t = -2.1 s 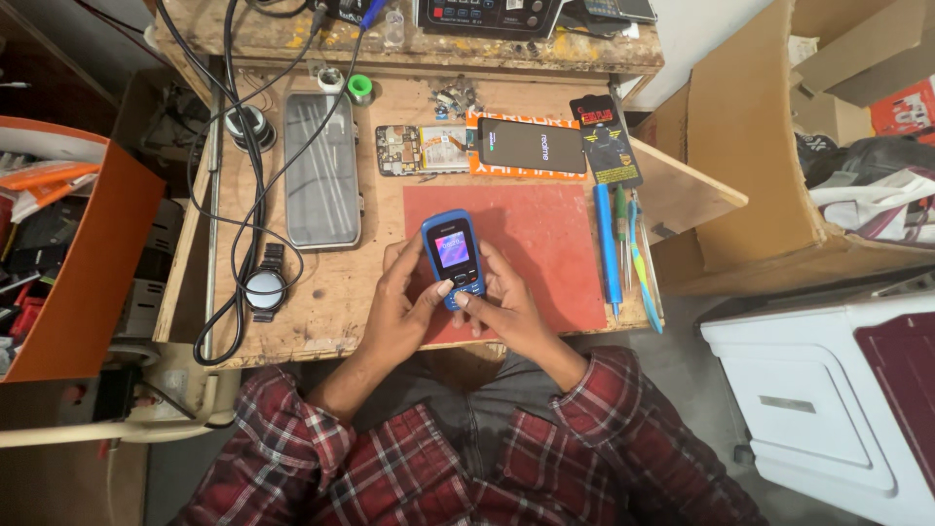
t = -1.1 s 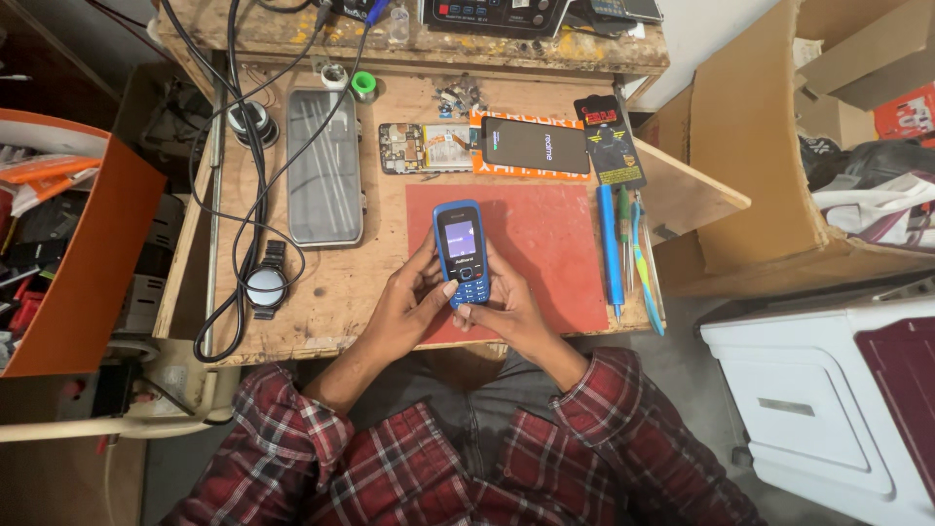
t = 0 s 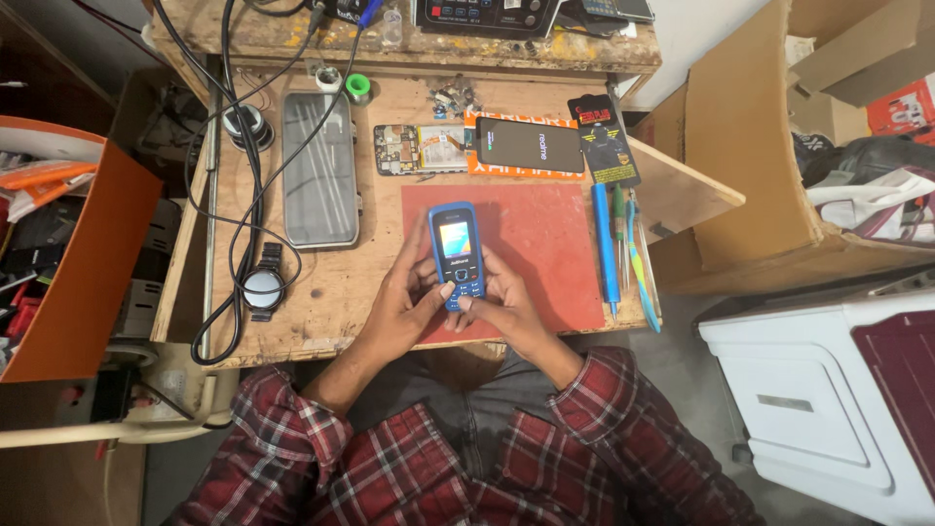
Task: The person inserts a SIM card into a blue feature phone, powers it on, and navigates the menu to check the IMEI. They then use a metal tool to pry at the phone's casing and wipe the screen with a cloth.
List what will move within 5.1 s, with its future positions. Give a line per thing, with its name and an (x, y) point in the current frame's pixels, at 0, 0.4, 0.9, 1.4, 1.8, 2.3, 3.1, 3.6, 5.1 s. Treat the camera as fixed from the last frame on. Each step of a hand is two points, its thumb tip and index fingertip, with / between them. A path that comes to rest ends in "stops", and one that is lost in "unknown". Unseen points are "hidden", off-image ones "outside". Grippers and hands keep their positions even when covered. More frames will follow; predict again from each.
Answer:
blue feature phone: (457, 256) (467, 272) (470, 275) (470, 280) (472, 278) (449, 252) (450, 254) (473, 267) (486, 280)
metal tweezers: (625, 251) (625, 251) (625, 251) (625, 251) (625, 251) (625, 239) (623, 222) (620, 243) (624, 314)
left hand: (449, 285)/(421, 214) (444, 274)/(459, 248) (443, 274)/(462, 257) (442, 275)/(469, 261) (442, 282)/(472, 257) (432, 275)/(442, 246) (423, 253)/(444, 246) (443, 267)/(461, 257) (460, 286)/(471, 270)
right hand: (462, 300)/(467, 236) (469, 298)/(458, 255) (475, 290)/(461, 262) (475, 295)/(464, 267) (470, 302)/(462, 270) (576, 233)/(581, 230) (625, 242)/(634, 250) (570, 287)/(583, 227) (552, 310)/(559, 298)

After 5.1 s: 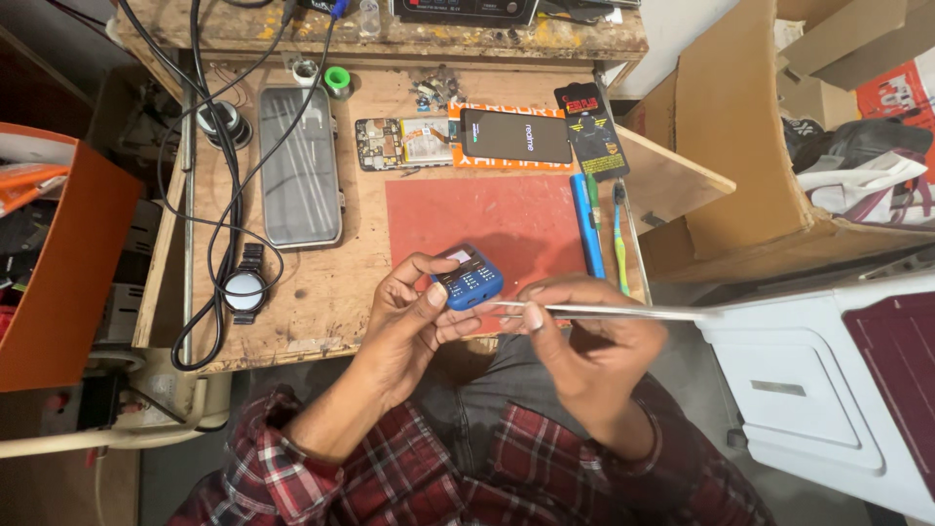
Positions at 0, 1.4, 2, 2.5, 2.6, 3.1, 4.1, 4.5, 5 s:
blue feature phone: (466, 278) (507, 349) (508, 320) (521, 337) (523, 338) (521, 338) (518, 324) (518, 329) (520, 332)
metal tweezers: (602, 310) (785, 360) (709, 389) (734, 450) (736, 455) (714, 463) (651, 449) (703, 443) (695, 443)
left hand: (439, 285)/(451, 268) (474, 377)/(482, 328) (472, 320)/(495, 302) (480, 340)/(505, 320) (481, 342)/(505, 322) (485, 346)/(504, 320) (486, 328)/(499, 313) (478, 321)/(498, 315) (483, 321)/(499, 319)
right hand: (532, 307)/(539, 294) (710, 371)/(719, 345) (598, 364)/(618, 347) (606, 418)/(634, 395) (607, 422)/(637, 397) (606, 424)/(630, 406) (562, 403)/(582, 382) (591, 400)/(606, 372) (578, 386)/(597, 364)

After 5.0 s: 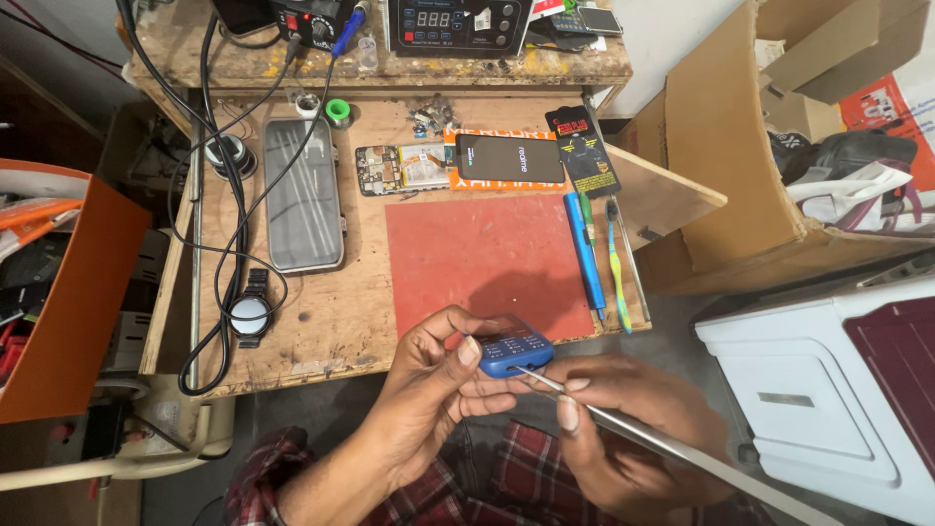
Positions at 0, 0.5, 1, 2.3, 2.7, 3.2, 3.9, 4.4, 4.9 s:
blue feature phone: (510, 348) (511, 348) (513, 352) (513, 353) (518, 361) (518, 363) (532, 444) (446, 293) (428, 271)
metal tweezers: (675, 450) (666, 448) (658, 453) (675, 462) (668, 461) (663, 459) (787, 445) (533, 244) (526, 260)
left hand: (473, 338)/(490, 336) (472, 337)/(491, 337) (474, 339)/(491, 338) (482, 352)/(494, 340) (478, 348)/(498, 348) (476, 346)/(499, 351) (506, 465)/(504, 419) (451, 323)/(443, 306) (424, 300)/(429, 275)
right hand: (566, 399)/(581, 376) (562, 400)/(578, 381) (558, 406)/(573, 382) (577, 420)/(586, 393) (573, 425)/(580, 391) (559, 416)/(580, 390) (767, 441)/(749, 393) (533, 282)/(540, 258) (541, 271)/(546, 260)

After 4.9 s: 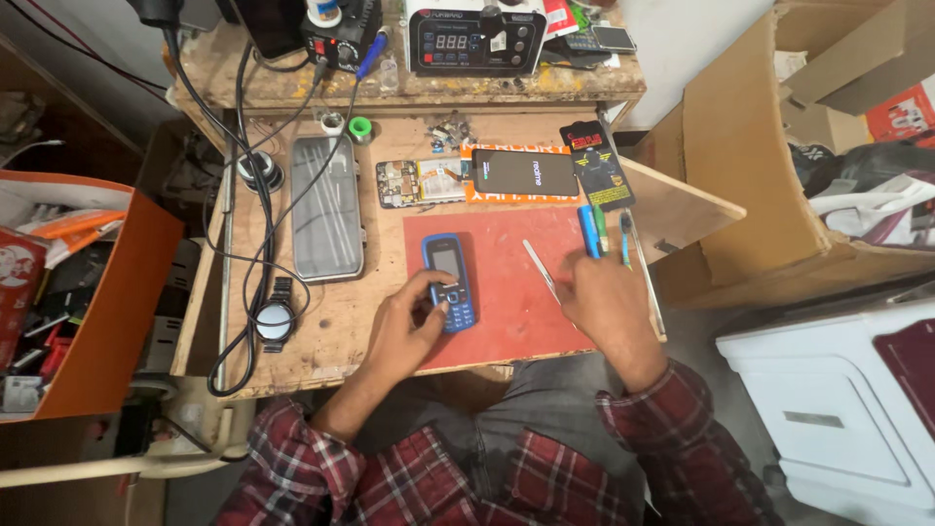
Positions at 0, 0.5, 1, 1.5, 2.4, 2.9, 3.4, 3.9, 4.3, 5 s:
blue feature phone: (449, 282) (439, 284) (437, 279) (436, 278) (440, 283) (426, 265) (435, 287) (410, 280) (404, 250) (432, 295)
metal tweezers: (544, 273) hidden hidden hidden hidden hidden hidden (499, 264) hidden hidden
left hand: (444, 310)/(449, 286) (435, 306)/(440, 280) (433, 303)/(438, 279) (433, 304)/(438, 279) (435, 305)/(441, 280) (420, 295)/(376, 223) (429, 302)/(406, 231) (413, 290)/(394, 231) (430, 292)/(410, 228) (426, 288)/(391, 222)
right hand: (558, 284)/(563, 274) (423, 160)/(422, 153) (414, 164)/(411, 161) (412, 162)/(406, 159) (414, 175)/(401, 170) (468, 271)/(466, 241) (394, 269)/(386, 231) (266, 303)/(240, 268) (204, 291)/(177, 259) (280, 347)/(231, 306)

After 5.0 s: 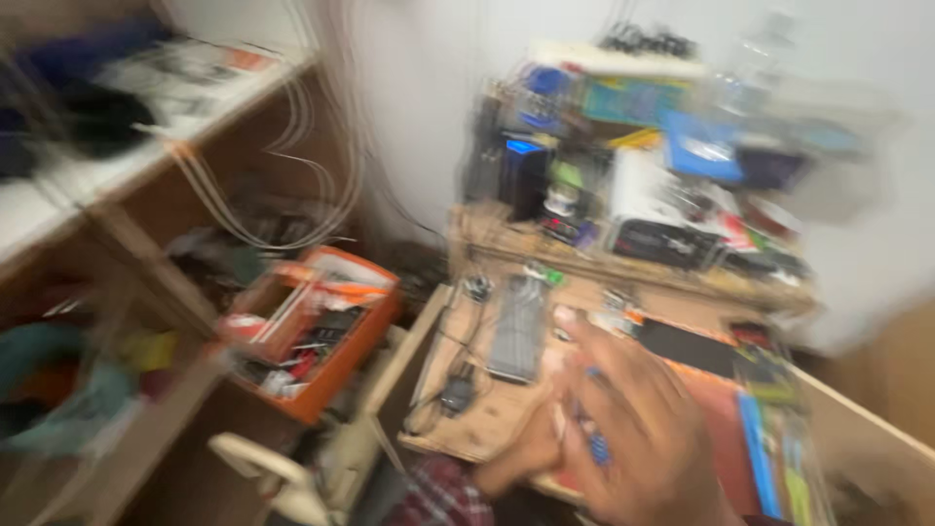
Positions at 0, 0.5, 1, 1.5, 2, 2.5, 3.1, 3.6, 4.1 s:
blue feature phone: (593, 431) (591, 406) (591, 414) (594, 424) (597, 426) (587, 411) (658, 427) (551, 328) (513, 334)
metal tweezers: hidden (686, 430) (680, 400) (603, 379) (603, 376) (664, 391) stops
green and blue toothbrush: (796, 475) (796, 475) (796, 475) (796, 475) (796, 475) (789, 475) (690, 362) (582, 253) (544, 258)
clear spray bottle: (752, 70) hidden hidden hidden hidden hidden hidden (713, 109) (679, 271)
left hand: (590, 423)/(572, 360) (589, 428)/(576, 361) (592, 431)/(575, 364) (589, 441)/(591, 374) (593, 447)/(596, 381) (589, 423)/(593, 407) (655, 420)/(668, 414) (555, 326)/(549, 328) (517, 331)/(499, 332)
right hand: (563, 399)/(557, 365) (688, 457)/(707, 448) (662, 424)/(669, 401) (586, 423)/(599, 378) (580, 415)/(603, 375) (789, 436)/(802, 422) (688, 329)/(696, 299) (711, 75)/(776, 43) (666, 254)/(709, 158)

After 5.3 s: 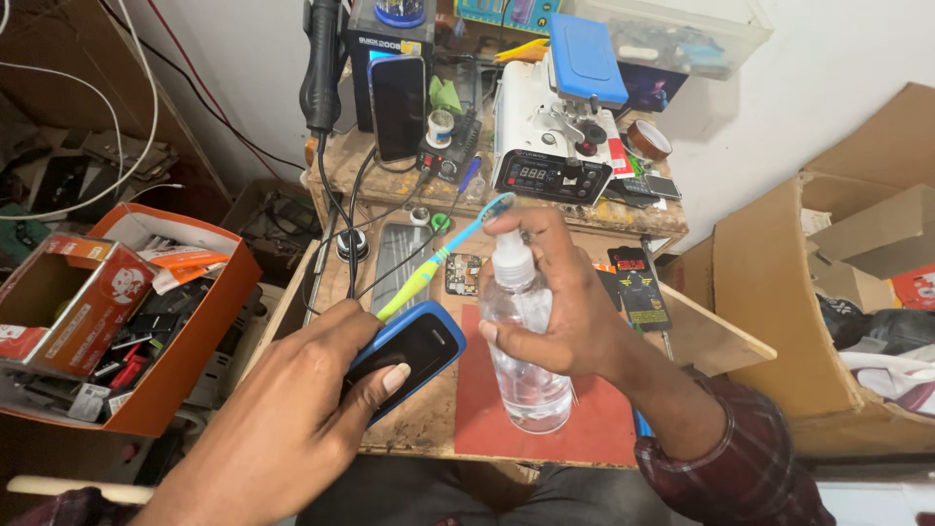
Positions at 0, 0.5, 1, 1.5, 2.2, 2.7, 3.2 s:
blue feature phone: (406, 361) (383, 385) (404, 372) (510, 434) (491, 421) stops
green and blue toothbrush: (428, 269) (405, 292) (425, 289) (646, 366) (553, 400) (564, 399) (557, 403)
clear spray bottle: (524, 333) (656, 117) hidden hidden hidden hidden hidden
left hand: (397, 375)/(370, 361) (368, 397)/(370, 361) (404, 374)/(399, 344) (517, 429)/(527, 419) (504, 423)/(509, 378) stops
right hand: (491, 322)/(496, 223) (650, 93)/(731, 15) unknown

